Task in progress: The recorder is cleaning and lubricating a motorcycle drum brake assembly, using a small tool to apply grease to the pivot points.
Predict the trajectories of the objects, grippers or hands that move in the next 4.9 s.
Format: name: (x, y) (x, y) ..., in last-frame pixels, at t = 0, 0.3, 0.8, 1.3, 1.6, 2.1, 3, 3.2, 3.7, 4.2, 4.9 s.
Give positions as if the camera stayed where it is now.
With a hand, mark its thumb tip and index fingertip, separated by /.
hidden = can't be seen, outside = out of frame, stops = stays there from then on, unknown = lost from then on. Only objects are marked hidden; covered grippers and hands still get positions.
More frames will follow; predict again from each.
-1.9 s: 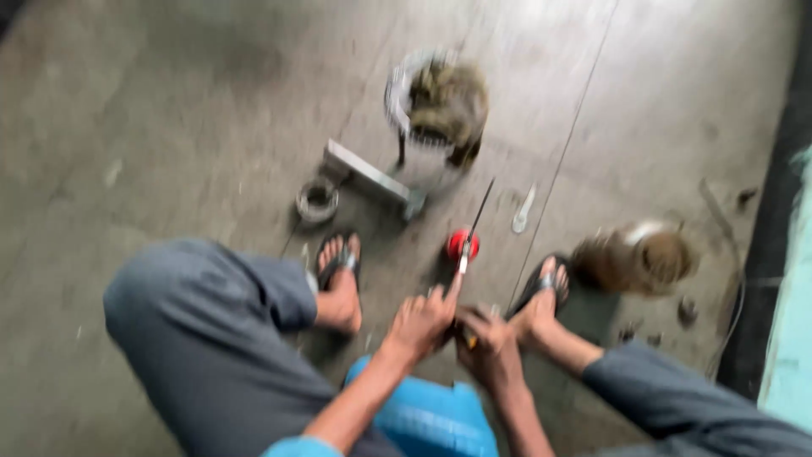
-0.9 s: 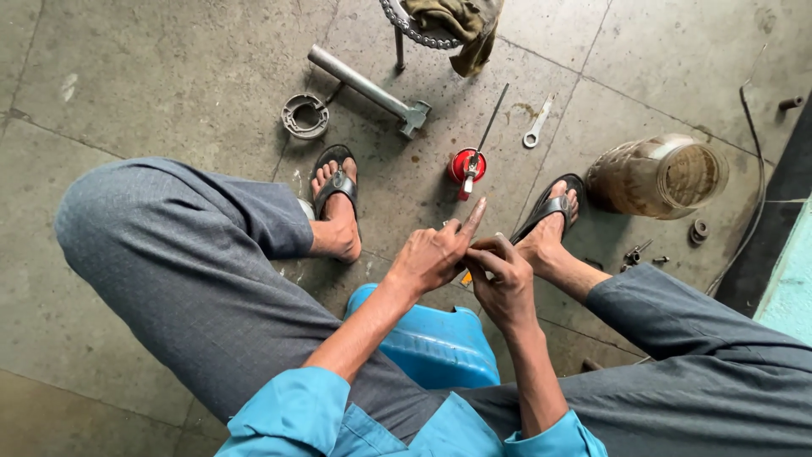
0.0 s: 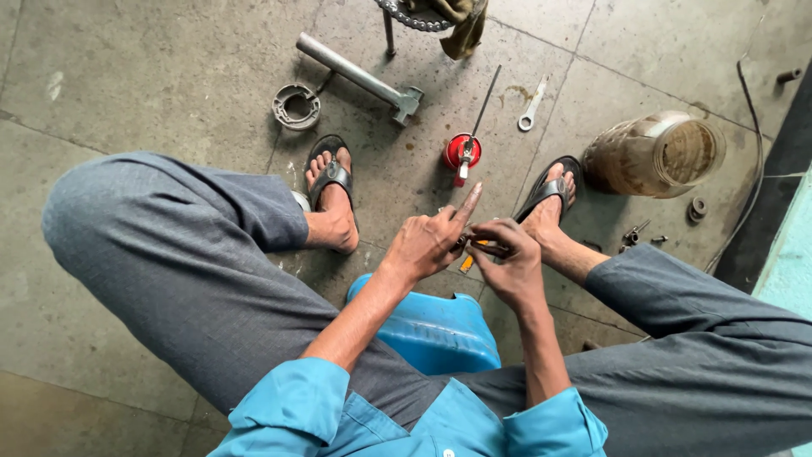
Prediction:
round metal drum brake plate assembly: (461, 242) (460, 233) (455, 225) (456, 228) (455, 229) (456, 231) (464, 233) (460, 241) stops
left hand: (456, 248)/(477, 184) (466, 239)/(475, 187) (465, 237)/(472, 196) (456, 239)/(468, 199) (455, 240)/(463, 201) (448, 241)/(455, 204) (436, 231)/(468, 168) (438, 229)/(470, 167) (437, 233)/(469, 168) (436, 232)/(469, 166) (436, 226)/(468, 166)
right hand: (469, 249)/(472, 232) (463, 245)/(467, 227) (461, 240)/(465, 226) (465, 237)/(472, 222) (464, 238)/(469, 223) (463, 239)/(467, 226) (463, 238)/(469, 228) (460, 239)/(470, 238) (460, 240)/(463, 224) (456, 235)/(468, 236) (453, 233)/(461, 231)

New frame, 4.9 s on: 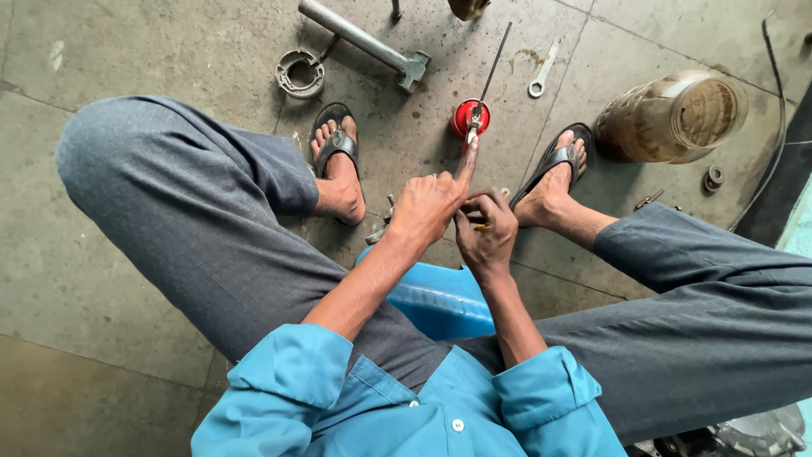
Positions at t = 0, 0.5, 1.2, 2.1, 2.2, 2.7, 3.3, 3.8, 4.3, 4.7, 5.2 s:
round metal drum brake plate assembly: (457, 213) (453, 212) (449, 206) (427, 212) (426, 214) (447, 210) (448, 212) (447, 213) (448, 218) (450, 210) (452, 213)
flat silver spanner: (544, 70) (544, 70) (544, 70) (562, 91) (575, 86) (515, 231) (487, 213) (479, 216) (463, 253) (484, 216) (483, 209)
left hand: (437, 203)/(469, 139) (442, 205)/(467, 136) (437, 201)/(461, 137) (437, 210)/(444, 188) (437, 209)/(447, 188) (446, 214)/(451, 193) (447, 212)/(450, 199) (445, 208)/(448, 198) (447, 213)/(450, 192) (447, 213)/(448, 200) (445, 216)/(447, 201)
right hand: (455, 208)/(462, 206) (456, 211)/(459, 201) (478, 185)/(488, 187) (556, 95)/(554, 100) (566, 93)/(564, 92) (524, 236)/(517, 226) (477, 218)/(483, 205) (468, 223)/(481, 220) (465, 240)/(458, 257) (478, 216)/(491, 223) (472, 212)/(492, 208)

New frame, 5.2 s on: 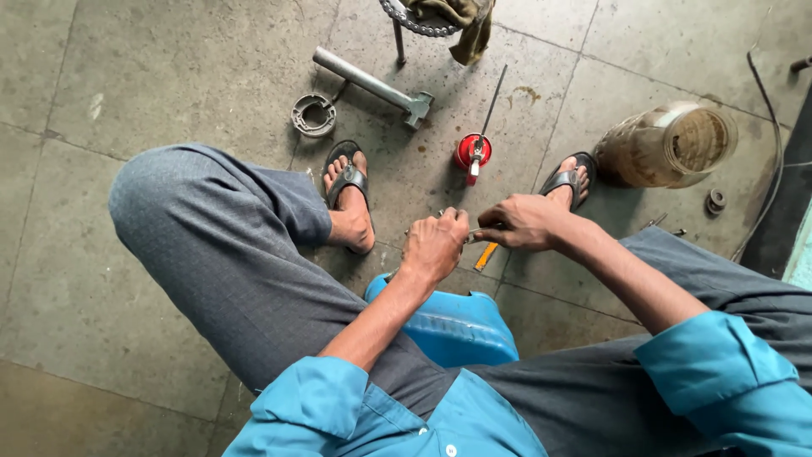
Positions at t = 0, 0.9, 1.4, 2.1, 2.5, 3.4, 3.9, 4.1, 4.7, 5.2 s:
round metal drum brake plate assembly: (459, 236) (459, 239) (460, 239) (457, 241) (458, 242) (459, 252) (456, 256) (459, 252) (449, 263) (443, 237)
flat silver spanner: (488, 232) (487, 252) (488, 235) (462, 283) (463, 284) (460, 290) (466, 282) (469, 276) (473, 272) (476, 265)
left hand: (453, 239)/(455, 225) (454, 240)/(456, 225) (454, 239)/(456, 226) (461, 240)/(457, 222) (459, 244)/(458, 217) (461, 246)/(477, 201) (461, 256)/(481, 211) (457, 260)/(482, 208) (455, 259)/(471, 200) (444, 246)/(457, 184)
right hand: (478, 236)/(497, 231) (476, 248)/(487, 256) (475, 240)/(494, 235) (469, 250)/(458, 267) (464, 260)/(459, 275) (473, 278)/(454, 286) (477, 284)/(465, 293) (481, 282)/(472, 293) (471, 264)/(479, 271) (490, 258)/(486, 268)

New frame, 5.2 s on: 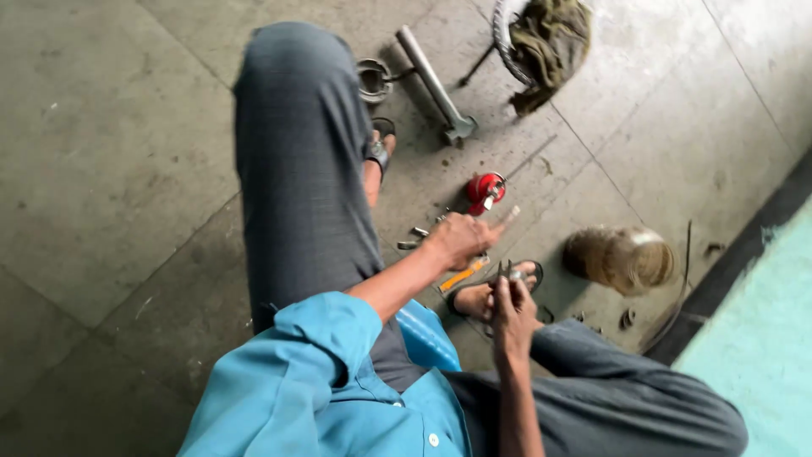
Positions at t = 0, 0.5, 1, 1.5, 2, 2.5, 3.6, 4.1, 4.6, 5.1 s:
round metal drum brake plate assembly: (472, 244) (470, 248) (473, 245) (468, 254) (477, 248) (486, 263) stops
flat silver spanner: (500, 279) (491, 262) (492, 251) (466, 286) (500, 261) (504, 276) (502, 288) (498, 288) (501, 286) (502, 282)
left hand: (465, 252)/(512, 206) (466, 246)/(508, 206) (468, 244)/(506, 204) (480, 241)/(503, 206) (473, 245)/(478, 240) (471, 253)/(505, 226) (479, 264)/(514, 220) (488, 257)/(514, 218) (487, 258)/(512, 219) (487, 258)/(491, 245)
right hand: (509, 280)/(498, 288) (484, 263)/(500, 265) (486, 255)/(492, 252) (478, 271)/(463, 286) (483, 259)/(490, 258) (490, 268)/(499, 263) (484, 274)/(493, 274) (485, 274)/(496, 265) (489, 270)/(496, 275) (490, 266)/(496, 273)

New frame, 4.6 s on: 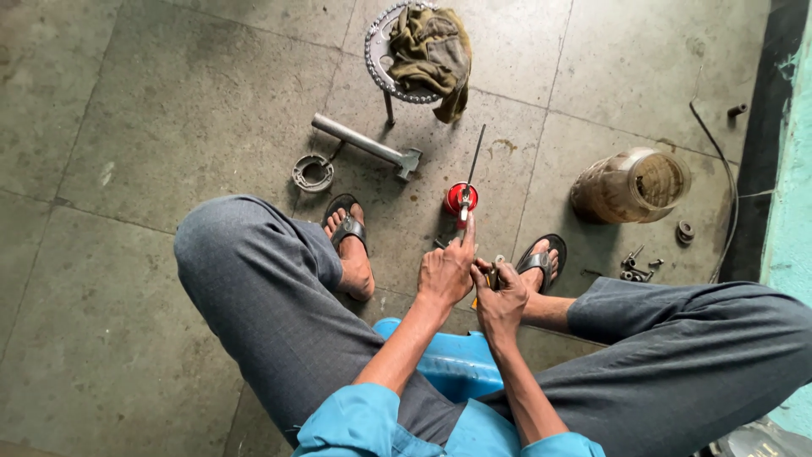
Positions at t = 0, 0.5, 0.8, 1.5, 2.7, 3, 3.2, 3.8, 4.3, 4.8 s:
round metal drum brake plate assembly: (471, 269) (468, 266) (463, 263) (470, 260) (466, 265) (462, 264) (458, 259) (471, 256) (468, 251) (471, 237)
flat silver spanner: (495, 273) (493, 270) (529, 263) (505, 258) (491, 271) (477, 278) (473, 276) (485, 246) (486, 235) (509, 226)
left hand: (470, 255)/(467, 212) (471, 256)/(467, 242) (468, 261)/(464, 250) (465, 256)/(466, 251) (462, 258)/(461, 254) (459, 257)/(458, 251) (463, 252)/(459, 247) (463, 265)/(470, 196) (457, 261)/(473, 195) (442, 252)/(449, 227)
right hand: (475, 266)/(486, 266) (473, 263)/(483, 265) (498, 262)/(509, 248) (483, 264)/(475, 250) (480, 274)/(475, 259) (471, 292)/(478, 260) (473, 288)/(479, 259) (464, 272)/(475, 249) (466, 263)/(477, 242) (484, 250)/(485, 228)

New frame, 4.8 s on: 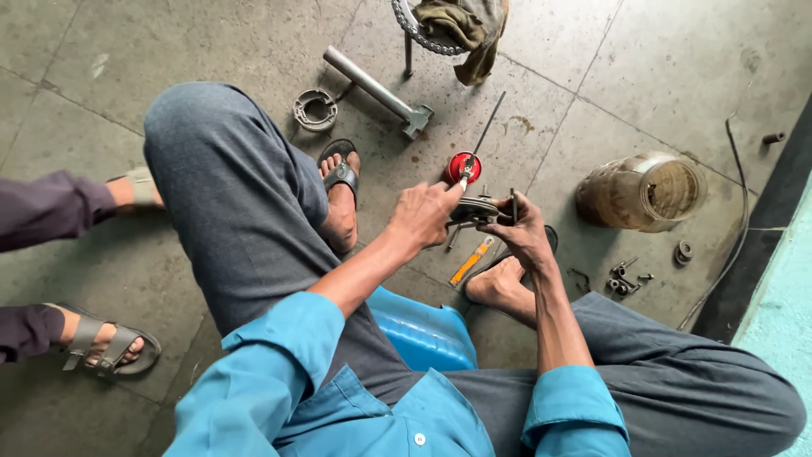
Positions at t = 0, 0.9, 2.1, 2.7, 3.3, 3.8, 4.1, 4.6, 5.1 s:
flat silver spanner: (514, 207) (513, 227) (504, 255) (509, 231) (488, 242) (503, 222) (507, 221) (483, 228) (506, 218)
right hand: (483, 227)/(489, 205) (499, 241)/(500, 216) (494, 248)/(506, 239) (499, 233)/(502, 217) (488, 229)/(483, 228) (490, 223)/(496, 207) (495, 224)/(497, 212) (480, 215)/(475, 222) (501, 217)/(509, 200)

